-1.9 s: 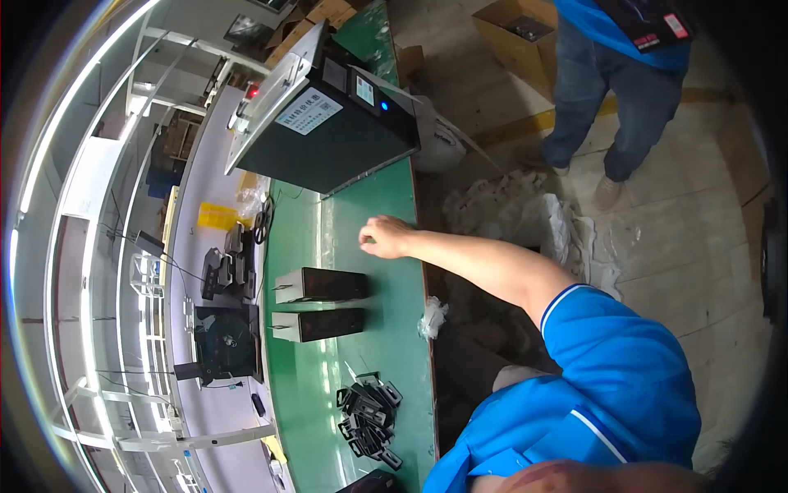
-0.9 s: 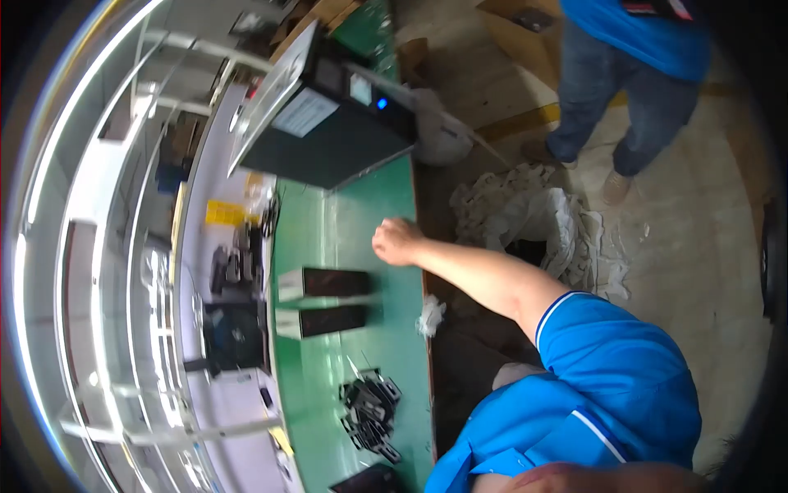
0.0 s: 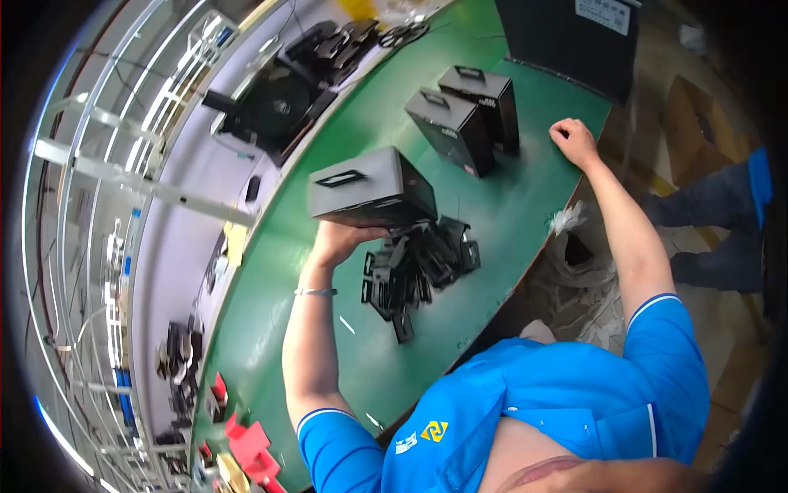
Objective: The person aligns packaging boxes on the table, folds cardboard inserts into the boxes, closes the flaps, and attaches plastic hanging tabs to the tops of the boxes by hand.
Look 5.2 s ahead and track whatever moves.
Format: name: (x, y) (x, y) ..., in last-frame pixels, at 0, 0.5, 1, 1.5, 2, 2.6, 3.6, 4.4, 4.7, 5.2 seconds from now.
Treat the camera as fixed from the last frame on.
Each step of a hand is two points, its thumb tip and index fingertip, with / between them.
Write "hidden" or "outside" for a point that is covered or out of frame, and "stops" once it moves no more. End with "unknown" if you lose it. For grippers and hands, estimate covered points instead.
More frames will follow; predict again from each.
black box with hanging tab: (485, 104) (485, 104) (485, 104) (485, 104) (485, 104) (485, 104) (485, 104) (485, 104) (477, 103) (498, 76)
black box with hanging tab: (451, 129) (451, 129) (451, 129) (451, 129) (451, 129) (451, 129) (451, 129) (451, 129) (456, 125) (478, 94)
black box with hanging tab: (373, 191) (426, 169) (433, 163) (433, 166) (432, 166) (429, 166) (429, 166) (428, 163) (438, 156) (464, 123)
left hand: (381, 236)/(374, 215) (406, 206)/(416, 181) (415, 196)/(420, 179) (416, 196)/(419, 181) (416, 197)/(418, 185) (414, 198)/(414, 185) (416, 195)/(413, 186) (392, 166)/(405, 177) (405, 159)/(415, 167) (439, 128)/(446, 137)
right hand: (555, 132)/(555, 133) (555, 121)/(552, 115) (551, 144)/(559, 129) (554, 143)/(563, 130) (553, 143)/(563, 130) (553, 144)/(562, 131) (553, 143)/(560, 128) (550, 140)/(556, 123) (507, 137)/(497, 120) (534, 92)/(522, 83)

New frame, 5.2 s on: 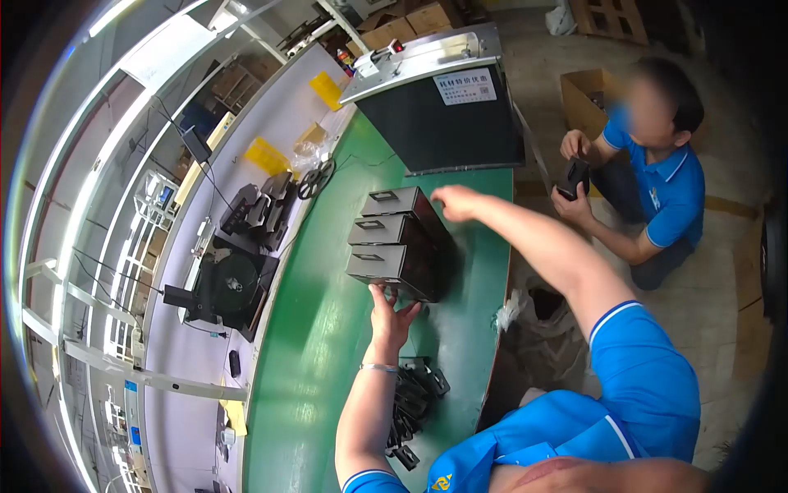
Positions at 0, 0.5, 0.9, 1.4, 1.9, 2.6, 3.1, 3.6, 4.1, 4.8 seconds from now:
black box with hanging tab: (404, 208) (408, 204) (412, 194) stops
black box with hanging tab: (394, 234) (397, 230) (402, 219) stops
black box with hanging tab: (392, 269) (398, 267) (397, 261) (399, 252) stops
left hand: (371, 285)/(383, 283) (377, 281)/(389, 281) (380, 275)/(391, 275) (386, 299)/(399, 299) (431, 417)/(541, 289) outside/(606, 356) outside/(539, 411) outside/(514, 478) (487, 433)/(477, 416) (490, 429)/(483, 417)
right hand: (441, 203)/(428, 199) (409, 34)/(403, 45) (402, 19)/(398, 35) (400, 27)/(399, 38) (480, 224)/(479, 213) (480, 227)/(478, 218) (480, 226)/(478, 218) (465, 206)/(464, 202) (482, 224)/(486, 214) (481, 225)/(484, 213)

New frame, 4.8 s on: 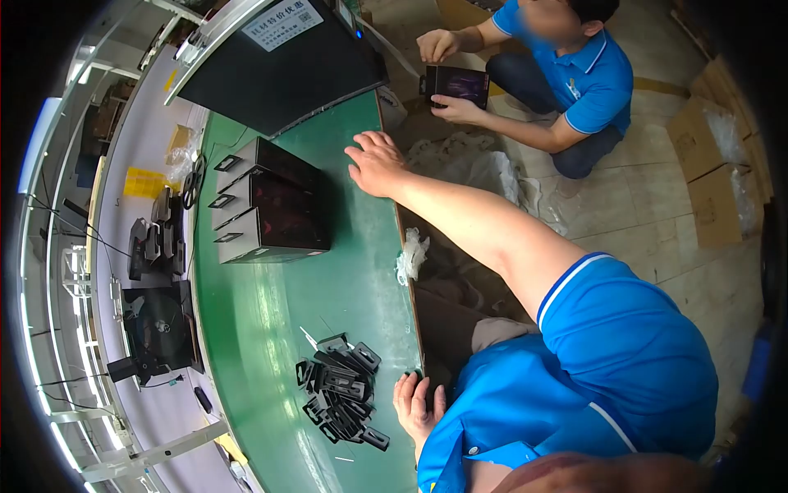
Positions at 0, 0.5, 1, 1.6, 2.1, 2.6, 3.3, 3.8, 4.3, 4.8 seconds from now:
left hand: (441, 389)/(427, 380) (440, 388)/(427, 382) (434, 385)/(420, 376) (423, 379)/(417, 375) (414, 385)/(409, 381) (416, 384)/(414, 384) (375, 354)/(371, 342) (443, 348)/(419, 327) (434, 330)/(409, 306) (427, 333)/(405, 306)
right hand: (350, 166)/(350, 151) (350, 166)/(350, 151) (352, 166)/(350, 149) (351, 166)/(348, 149) (351, 165)/(350, 148) (352, 164)/(350, 148) (367, 170)/(369, 161) (354, 161)/(352, 147) (368, 159)/(365, 159) (378, 156)/(375, 157)

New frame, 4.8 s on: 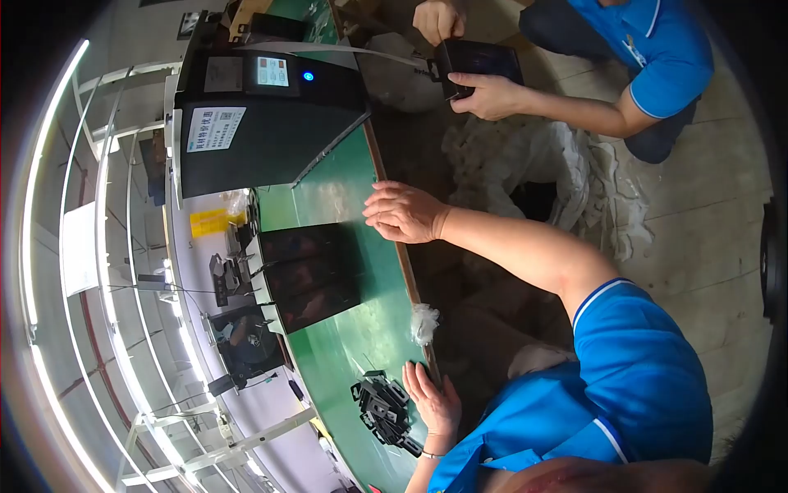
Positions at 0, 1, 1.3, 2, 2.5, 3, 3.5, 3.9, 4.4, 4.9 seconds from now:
black box with red insert: outside outside outside outside outside (379, 473) (383, 480) (392, 475) outside outside
left hand: (446, 380)/(419, 364) (456, 481)/(436, 480) (394, 464)/(380, 460) outside outside (401, 489)/(387, 480) (407, 492)/(393, 484) outside/(387, 490) outside outside
right hand: (374, 223)/(373, 221) (369, 217)/(361, 210) (362, 374)/(351, 349) outside outside (383, 485)/(359, 471) (410, 492)/(382, 490) outside outside outside

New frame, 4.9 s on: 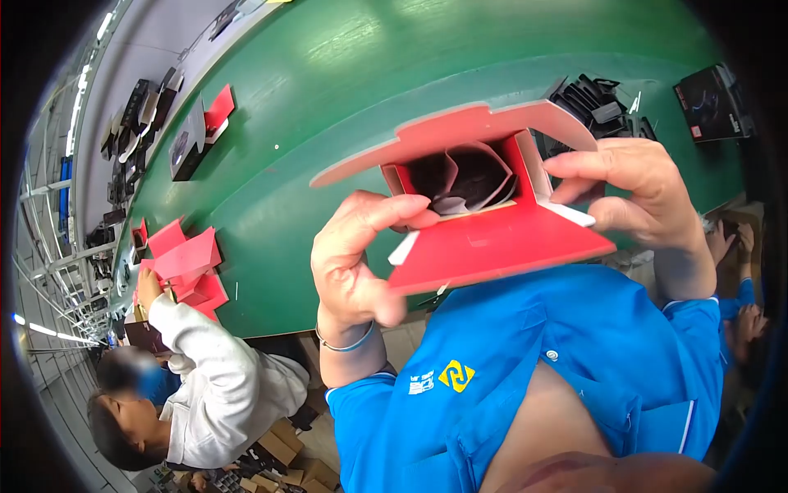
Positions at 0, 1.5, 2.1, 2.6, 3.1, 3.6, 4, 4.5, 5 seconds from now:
black box with red insert: (468, 191) (468, 227) (434, 227) (445, 228) (441, 240) (429, 249) (423, 253) (403, 208) (392, 223)
left hand: (413, 284)/(418, 201) (441, 280)/(425, 252) (408, 268)/(401, 246) (402, 282)/(398, 271) (408, 298)/(391, 283) (398, 307)/(386, 295) (400, 322)/(376, 294) (355, 264)/(329, 241) (369, 269)/(358, 239)
right hand: (577, 222)/(555, 171) (560, 274)/(555, 264) (521, 323)/(504, 284) (532, 299)/(517, 260) (530, 323)/(508, 284) (522, 323)/(505, 293) (512, 320)/(496, 295) (462, 221)/(447, 199) (440, 214)/(431, 207)

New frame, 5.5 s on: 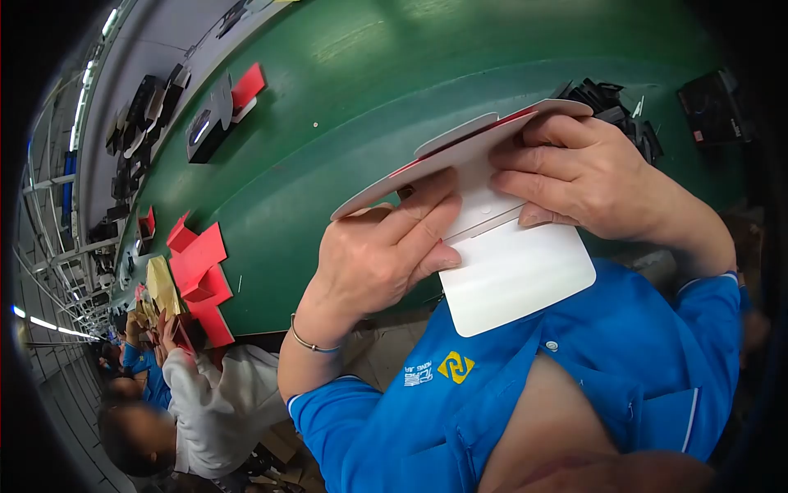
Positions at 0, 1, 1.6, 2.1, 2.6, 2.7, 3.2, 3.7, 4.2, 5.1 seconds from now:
black box with red insert: (480, 197) (459, 200) (451, 208) (435, 202) (429, 207) (430, 207) (419, 214) (414, 214) (414, 216) (414, 209)
left hand: (461, 259)/(446, 204) (455, 303)/(436, 207) (441, 327)/(424, 228) (432, 325)/(415, 219) (430, 321)/(414, 245) (429, 320)/(416, 249) (430, 327)/(417, 264) (428, 334)/(407, 259) (424, 348)/(405, 256) (438, 329)/(407, 252)
right hand: (522, 195)/(504, 172) (505, 175)/(500, 172) (508, 194)/(482, 185) (493, 185)/(457, 170) (493, 199)/(462, 179) (488, 204)/(457, 180) (472, 212)/(445, 187) (473, 207)/(446, 191) (482, 203)/(450, 186) (486, 186)/(430, 171)

